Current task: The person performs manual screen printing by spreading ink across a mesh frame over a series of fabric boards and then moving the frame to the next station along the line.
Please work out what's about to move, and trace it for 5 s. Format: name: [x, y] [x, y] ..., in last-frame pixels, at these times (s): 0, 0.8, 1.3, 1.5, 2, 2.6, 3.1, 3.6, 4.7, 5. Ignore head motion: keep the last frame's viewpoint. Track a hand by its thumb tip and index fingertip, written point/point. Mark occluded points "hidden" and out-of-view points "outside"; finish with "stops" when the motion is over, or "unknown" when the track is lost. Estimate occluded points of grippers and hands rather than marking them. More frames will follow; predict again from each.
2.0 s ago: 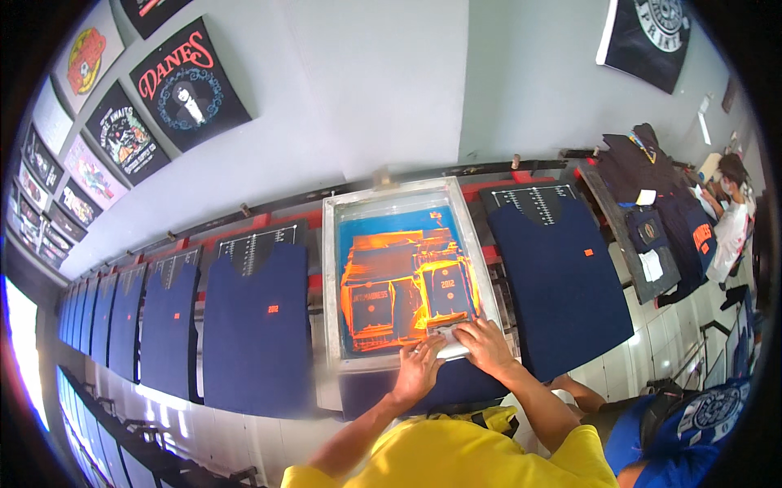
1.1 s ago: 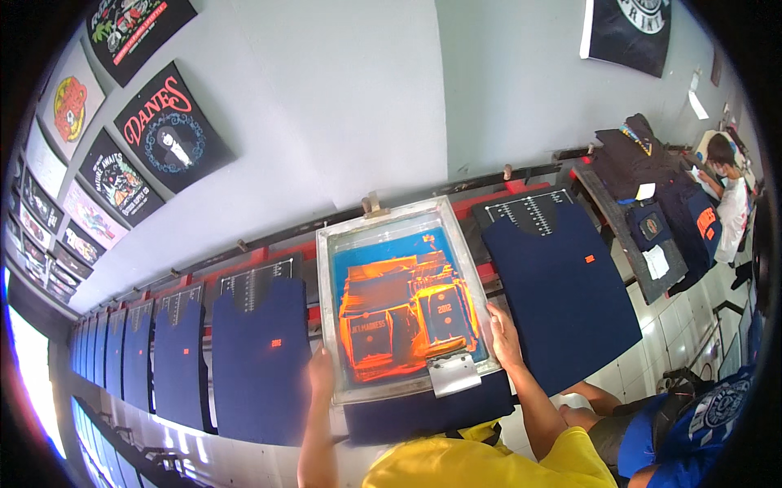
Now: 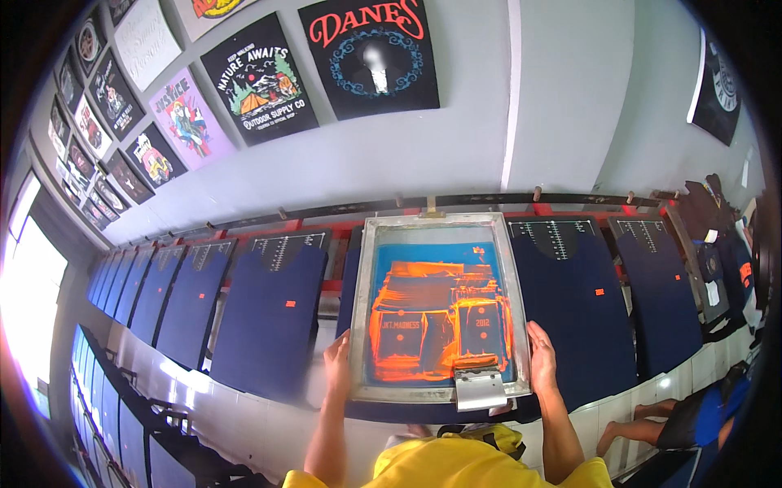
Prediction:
metal screen printing frame with orange ink: [437, 303] [407, 289] stops
small metal squeegee: [479, 388] [479, 388] [479, 388] [479, 388] [444, 354] [445, 287] [450, 340] [445, 350] [440, 282] [435, 336]
left hand: [345, 338]/[351, 331] [321, 315]/[333, 313] [328, 316]/[336, 314] [320, 319]/[327, 317] [409, 382]/[424, 386] [408, 383]/[413, 388] [408, 381]/[415, 373] [429, 365]/[436, 347] [426, 284]/[428, 275] [422, 348]/[423, 331]
right hand: [542, 341]/[530, 324] [498, 318]/[497, 304] [486, 326]/[492, 309] [467, 343]/[479, 319] [459, 367]/[452, 346] [454, 302]/[456, 286] [462, 350]/[456, 334] [463, 360]/[456, 349] [457, 286]/[453, 280] [456, 344]/[448, 334]

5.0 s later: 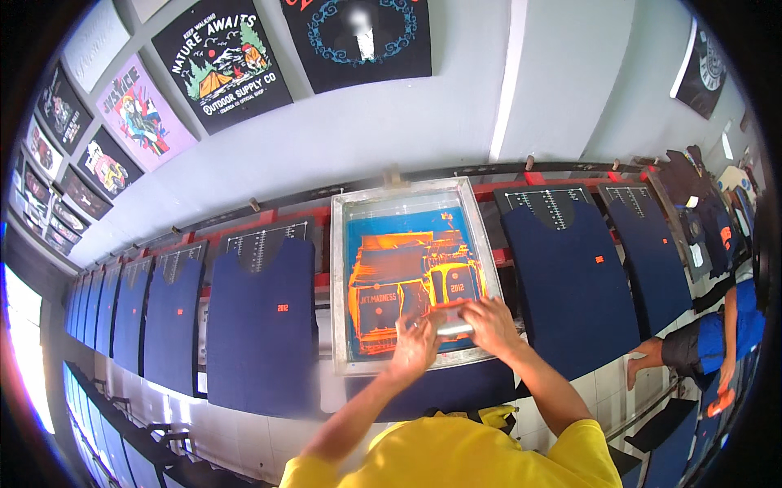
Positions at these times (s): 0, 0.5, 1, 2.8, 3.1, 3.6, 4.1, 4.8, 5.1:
metal screen printing frame with orange ink: [413, 271] [413, 271] [411, 273] [253, 293] [253, 292] [261, 291] stops
small metal squeegee: [452, 321] [459, 351] [433, 338] [433, 338] [433, 338] [433, 338] [276, 365] [283, 288] [285, 279]
left hand: [440, 335]/[441, 318] [443, 371]/[446, 352] [336, 320]/[324, 309] [209, 320]/[217, 326] [211, 320]/[219, 319] [226, 325]/[221, 318] [260, 379]/[273, 385] [274, 370]/[278, 378] [268, 377]/[282, 376]
right hand: [473, 326]/[465, 317] [453, 375]/[462, 344] [503, 300]/[503, 288] [333, 318]/[346, 302] [332, 318]/[346, 301] [330, 324]/[342, 307] [301, 385]/[290, 357] [304, 298]/[302, 286] [300, 291]/[310, 278]

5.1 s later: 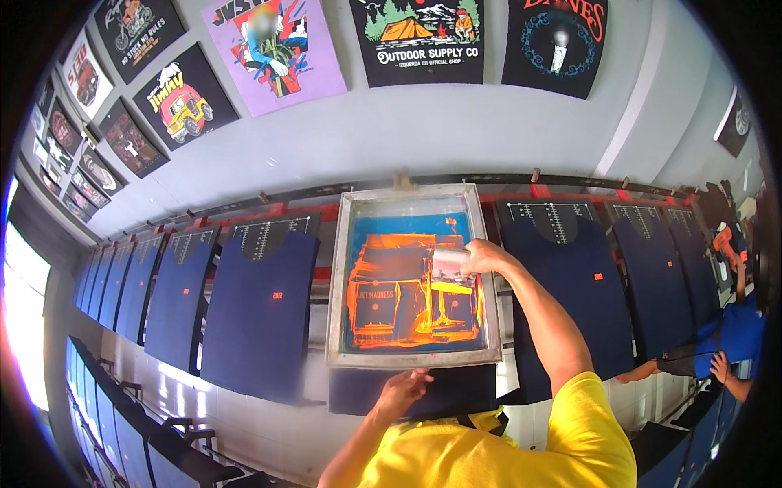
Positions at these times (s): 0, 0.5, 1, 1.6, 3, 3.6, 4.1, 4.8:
metal screen printing frame with orange ink: [412, 272] [412, 272] [412, 272] [412, 272] [413, 274] [410, 273] [340, 282] [259, 284]
small metal squeegee: [453, 261] [453, 335] [449, 277] [452, 320] [443, 357] stops
left hand: [412, 372]/[424, 371] [436, 354]/[433, 328] [435, 287]/[435, 271] [439, 326]/[438, 311] [341, 319]/[332, 304] [340, 316]/[335, 307] [275, 325]/[277, 315] [210, 310]/[219, 304]
right hand: [461, 276]/[464, 263] [470, 349]/[464, 331] [466, 283]/[461, 276] [473, 317]/[462, 309] [483, 322]/[491, 308] [509, 308]/[502, 297] [461, 334]/[454, 312] [323, 316]/[333, 303]

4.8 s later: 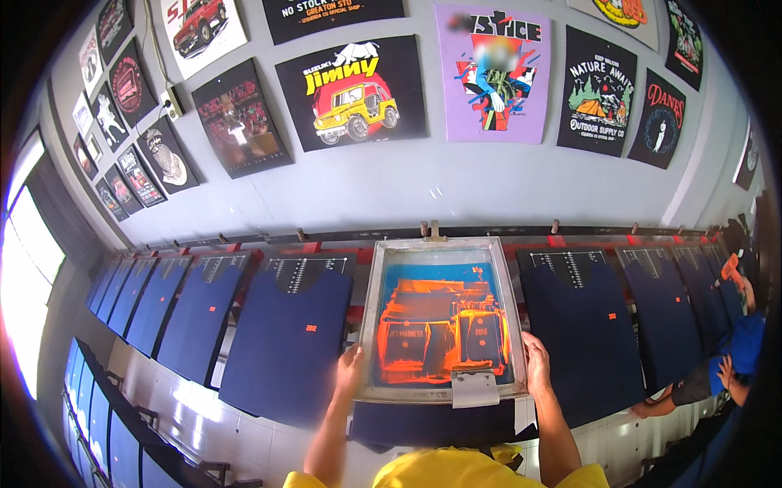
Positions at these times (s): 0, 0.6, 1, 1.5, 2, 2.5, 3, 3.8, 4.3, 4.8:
small metal squeegee: [474, 388] [474, 388] [474, 388] [469, 377] [471, 314] [476, 338] [474, 382] [472, 377] [468, 326] [469, 387]
left hand: [360, 348]/[364, 342] [356, 345]/[359, 338] [357, 345]/[352, 340] [438, 400]/[451, 409] [432, 399]/[441, 408] [432, 405]/[443, 406] [456, 388]/[465, 372] [458, 388]/[464, 371] [454, 337]/[460, 324] [457, 405]/[462, 387]
right hand: [532, 343]/[523, 334] [522, 344]/[514, 334] [499, 358]/[509, 339] [480, 387]/[475, 368] [478, 327]/[480, 313] [485, 352]/[486, 338] [491, 390]/[484, 377] [491, 381]/[482, 371] [486, 335]/[480, 326] [474, 404]/[475, 382]

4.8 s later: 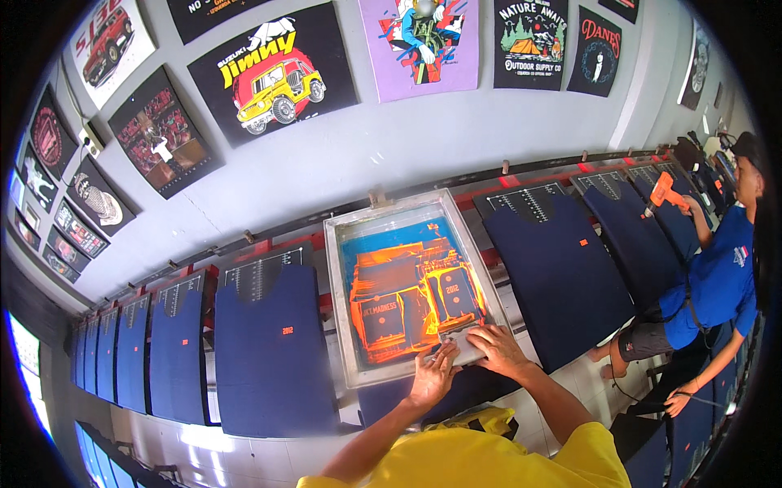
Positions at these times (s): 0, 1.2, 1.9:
metal screen printing frame with orange ink: [408, 284] [415, 282] [297, 330]
small metal squeegee: [464, 346] [431, 356] [431, 356]
left hand: [458, 367]/[458, 348] [329, 328]/[337, 328] [238, 370]/[246, 360]
right hand: [475, 362]/[469, 340] [493, 287]/[485, 280] [401, 345]/[395, 331]

